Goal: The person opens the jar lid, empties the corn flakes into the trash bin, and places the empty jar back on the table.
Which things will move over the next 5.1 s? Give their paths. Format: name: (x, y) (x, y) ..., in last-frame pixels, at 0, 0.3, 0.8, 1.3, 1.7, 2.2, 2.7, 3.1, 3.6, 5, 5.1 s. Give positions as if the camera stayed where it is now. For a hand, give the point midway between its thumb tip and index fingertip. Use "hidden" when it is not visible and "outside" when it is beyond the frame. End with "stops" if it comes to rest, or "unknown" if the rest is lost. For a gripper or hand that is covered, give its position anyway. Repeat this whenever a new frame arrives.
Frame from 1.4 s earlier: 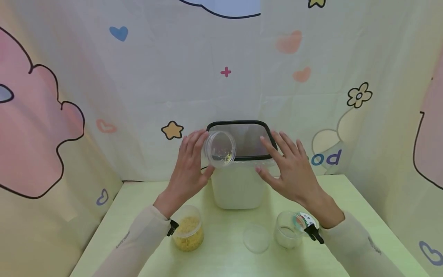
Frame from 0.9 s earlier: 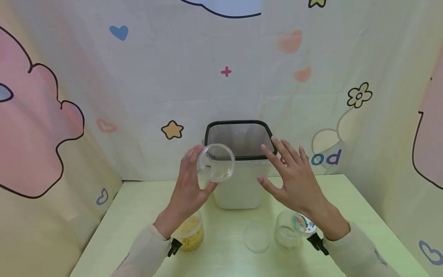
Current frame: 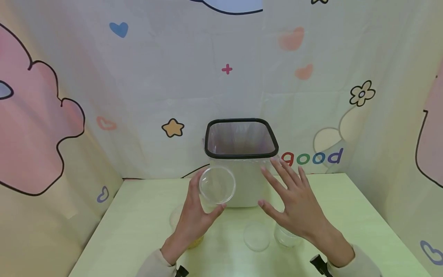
empty clear plastic jar: (217, 187) (218, 195) (219, 206) (220, 211) (223, 214) (227, 220) (228, 222) stops
left hand: (216, 185) (219, 192) (221, 203) (222, 208) (223, 211) (226, 215) (228, 216) (227, 218) (226, 217) (234, 211) (234, 210)
right hand: (259, 183) (260, 189) (259, 198) (255, 207) (252, 211) (252, 213) (251, 216) (251, 218) (250, 218) (251, 212) (251, 213)

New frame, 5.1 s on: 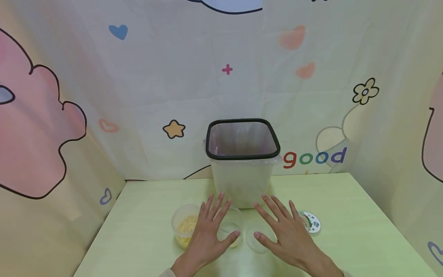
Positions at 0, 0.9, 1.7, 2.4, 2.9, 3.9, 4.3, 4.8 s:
clear plastic jar of corn flakes: (186, 228) (186, 228) (186, 228) (191, 226) (190, 226) (188, 222) (191, 216) (206, 209)
translucent round lid of the corn flakes jar: (186, 220) (186, 220) (186, 220) (187, 220) (187, 220) (187, 215) (192, 211) (210, 205)
left hand: (236, 211) (215, 203) (190, 204) (187, 217) (190, 220) (192, 215) (196, 211) (211, 206)
right hand: (253, 214) (253, 212) (254, 212) (254, 212) (253, 213) (252, 208) (253, 199) (247, 192)

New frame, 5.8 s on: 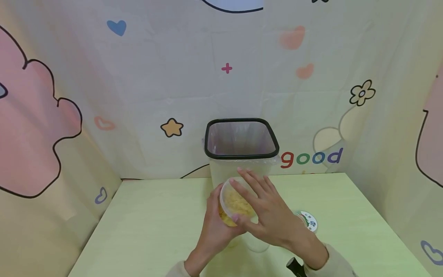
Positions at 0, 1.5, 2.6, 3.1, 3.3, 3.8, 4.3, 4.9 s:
translucent round lid of the corn flakes jar: (239, 199) (244, 204) (246, 210) stops
right hand: (233, 195) (233, 197) (237, 215) (237, 210) (240, 194) (236, 193) (236, 210) (235, 209)

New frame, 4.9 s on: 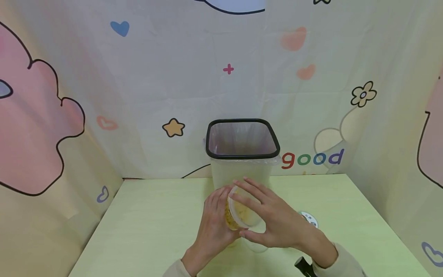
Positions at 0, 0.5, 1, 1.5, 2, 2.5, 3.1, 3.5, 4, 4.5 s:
clear plastic jar of corn flakes: (235, 211) (236, 209) (236, 210) (236, 210) (237, 209) (236, 209) (234, 211) (232, 209) (225, 205) (214, 202)
left hand: (240, 204) (241, 203) (240, 203) (241, 205) (241, 203) (241, 203) (237, 204) (236, 203) (227, 199) (216, 198)
right hand: (236, 208) (237, 188) (234, 199) (239, 213) (241, 188) (235, 192) (234, 207) (236, 208) (239, 203) (240, 206)

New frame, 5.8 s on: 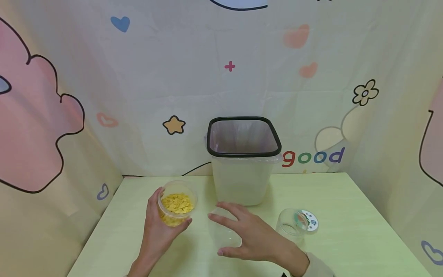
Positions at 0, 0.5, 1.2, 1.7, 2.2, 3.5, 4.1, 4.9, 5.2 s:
clear plastic jar of corn flakes: (176, 204) (164, 204) (157, 205) (156, 206) (157, 206) (160, 206) (160, 205) (162, 201) (165, 198)
translucent round lid of the corn flakes jar: (226, 229) (212, 234) (196, 243) (195, 245) (196, 245) (202, 242) stops
left hand: (181, 200) (169, 200) (162, 201) (161, 202) (162, 202) (165, 202) (164, 201) (166, 196) (170, 193)
right hand: (215, 229) (203, 234) (189, 244) (188, 247) (190, 246) (194, 239) (190, 237) (193, 232) (198, 227)

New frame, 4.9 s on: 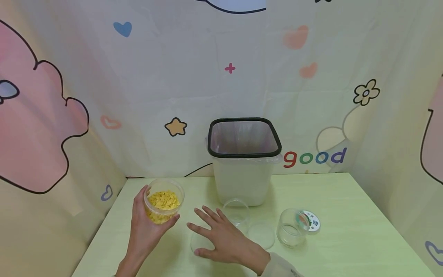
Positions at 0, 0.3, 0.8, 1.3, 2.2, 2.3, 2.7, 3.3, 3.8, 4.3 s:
clear plastic jar of corn flakes: (164, 201) (167, 198) (174, 190) (183, 177) (199, 162) (201, 159) (204, 150) (210, 138) (213, 130) (215, 123)
left hand: (168, 197) (172, 193) (178, 187) (187, 176) (201, 161) (202, 158) (206, 150) (211, 139) (214, 131) (216, 125)
right hand: (194, 232) (200, 227) (207, 218) (218, 206) (242, 170) (245, 166) (257, 150) (264, 136) (269, 129) (270, 130)

